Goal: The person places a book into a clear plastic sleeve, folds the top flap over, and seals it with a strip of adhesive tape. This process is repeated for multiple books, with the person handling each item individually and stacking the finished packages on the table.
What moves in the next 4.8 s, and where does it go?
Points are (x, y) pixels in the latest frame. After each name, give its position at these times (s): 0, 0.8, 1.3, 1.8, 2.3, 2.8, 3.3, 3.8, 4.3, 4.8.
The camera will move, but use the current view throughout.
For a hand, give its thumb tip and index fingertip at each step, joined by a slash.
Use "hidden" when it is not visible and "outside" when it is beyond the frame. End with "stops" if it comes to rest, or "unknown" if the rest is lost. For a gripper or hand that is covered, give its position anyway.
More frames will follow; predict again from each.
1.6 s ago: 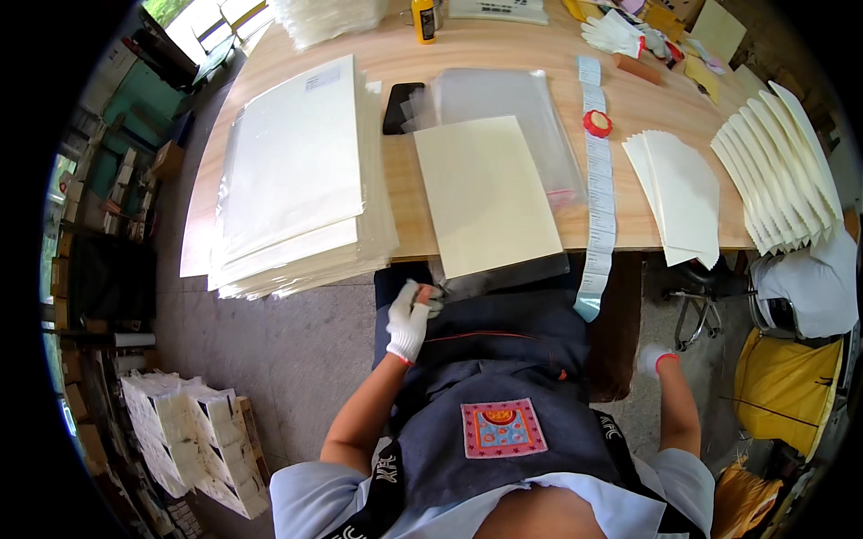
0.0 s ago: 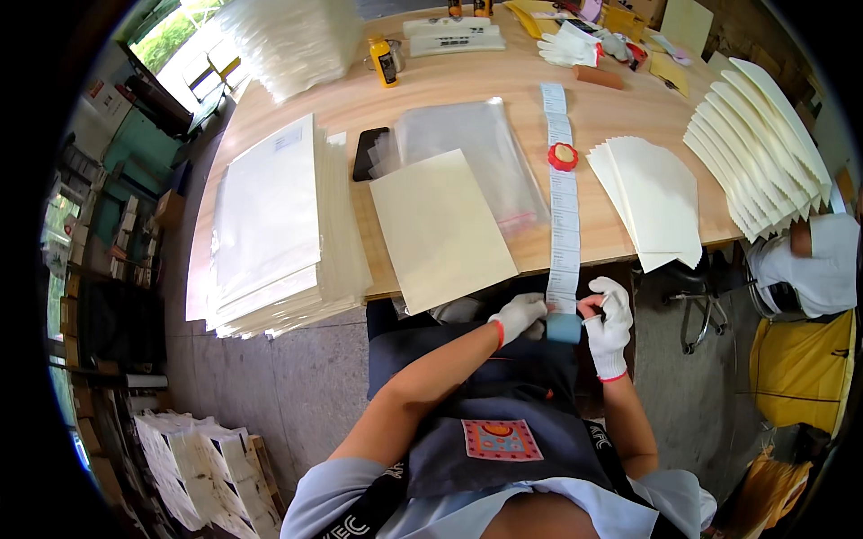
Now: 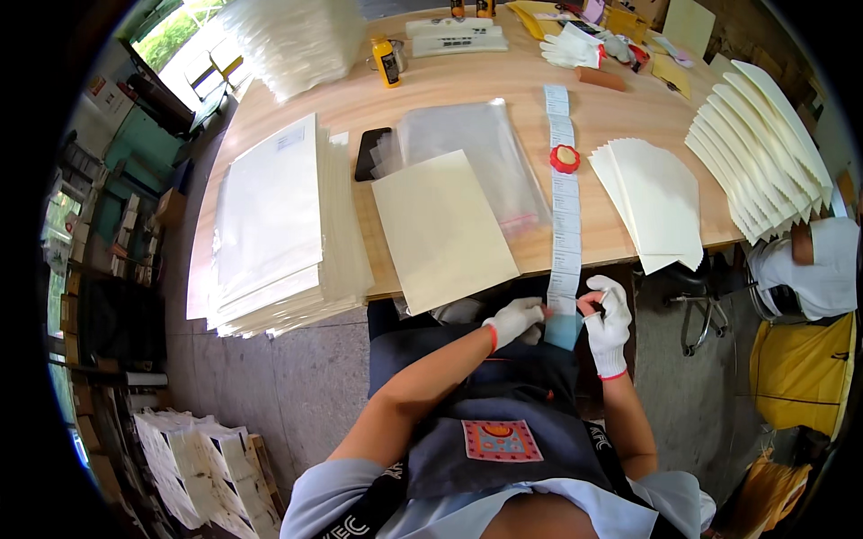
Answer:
cream book in clear sleeve: (444, 229) (456, 281) (414, 258) (273, 214) stops
thin cream book: (658, 197) (658, 197) (658, 197) (658, 197) (663, 201) (659, 194) (560, 270) (523, 264) (507, 255) (454, 216)
clear plastic sleeve: (472, 158) (472, 158) (472, 158) (472, 158) (472, 158) (464, 170) (459, 174) (460, 175) (470, 189) (452, 226)
small printed label: (572, 307) (466, 215) (386, 179) (286, 142) stops
left hand: (543, 312)/(548, 314) (419, 361)/(422, 353) (375, 346)/(374, 333) (229, 320)/(208, 297) (413, 332)/(412, 318) (457, 251)/(454, 225) (437, 243)/(446, 224) (429, 246)/(434, 231) (477, 272)/(482, 266) (443, 304)/(449, 304)
right hand: (583, 305)/(587, 301) (476, 206)/(480, 201) (484, 292)/(487, 303) (356, 206)/(370, 223) (662, 260)/(651, 261) (694, 232)/(687, 233) (643, 288)/(634, 289) (578, 309)/(572, 302) (557, 304)/(552, 296) (494, 297)/(485, 301)

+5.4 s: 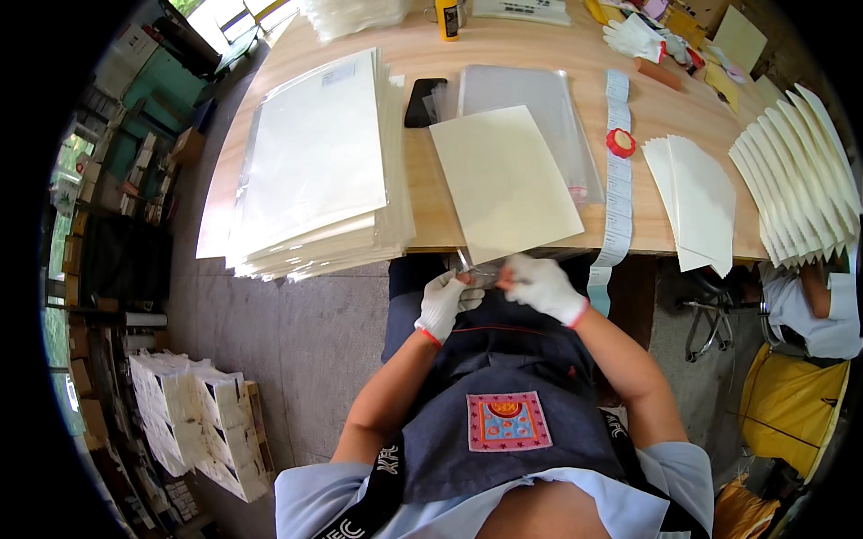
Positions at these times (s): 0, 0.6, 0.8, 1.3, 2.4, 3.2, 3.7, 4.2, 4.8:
thin cream book: (506, 182) (509, 191) (506, 191) (493, 195) (498, 187) (502, 249) (470, 217) (316, 144) (316, 144)
clear plastic sleeve: (506, 190) (506, 198) (502, 195) (488, 198) (493, 189) (500, 251) (469, 219) (316, 145) (316, 145)
small printed label: hidden hidden hidden hidden (564, 204) (519, 182) (451, 133) (347, 72) (347, 72)
left hand: (464, 275)/(471, 278) (466, 288)/(466, 282) (460, 273)/(451, 273) (446, 287)/(447, 277) (492, 260)/(492, 260) (459, 325)/(454, 327) (424, 307)/(414, 305) (243, 266)/(226, 239) (460, 280)/(466, 272)
right hand: (511, 287)/(509, 282) (579, 289)/(580, 261) (567, 254)/(574, 241) (627, 254)/(624, 260) (578, 203)/(572, 201) (531, 185)/(536, 176) (529, 270)/(528, 280) (410, 154)/(421, 178) (688, 250)/(680, 248)

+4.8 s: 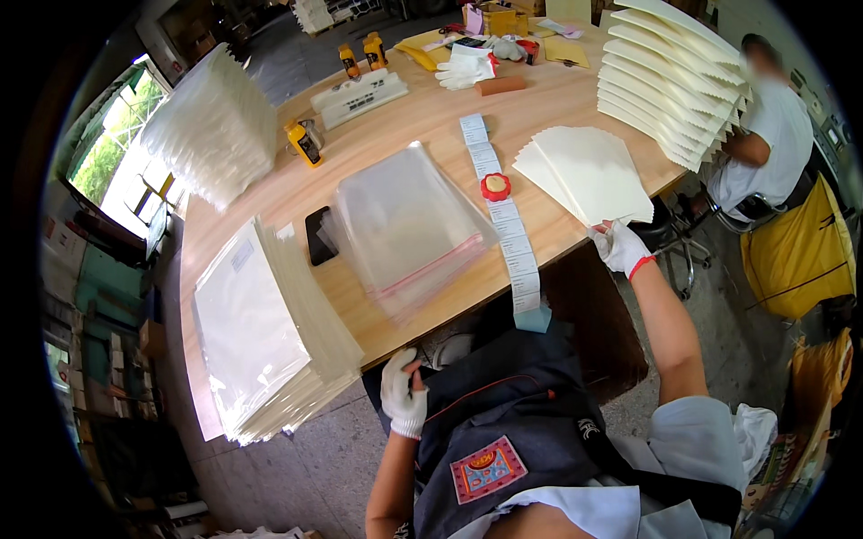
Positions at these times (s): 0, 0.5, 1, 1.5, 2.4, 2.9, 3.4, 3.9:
thin cream book: (593, 172) (605, 161) (499, 309) (480, 288) (415, 270) (414, 272) (422, 276) (414, 280)
clear plastic sleeve: (409, 221) (404, 220) (402, 221) (404, 227) (418, 275) (418, 278) (425, 282) (414, 282)
left hand: (417, 372)/(417, 363) (425, 301)/(422, 279) (392, 287)/(393, 274) (413, 295)/(378, 287) (430, 357)/(437, 357) (415, 361)/(425, 360) (411, 374)/(411, 372) (413, 359)/(404, 365)
right hand: (607, 219)/(599, 223) (636, 194)/(634, 193) (578, 298)/(560, 294) (555, 317)/(545, 318) (474, 336)/(464, 333) (430, 363)/(430, 356) (635, 345)/(639, 339) (495, 299)/(499, 291)

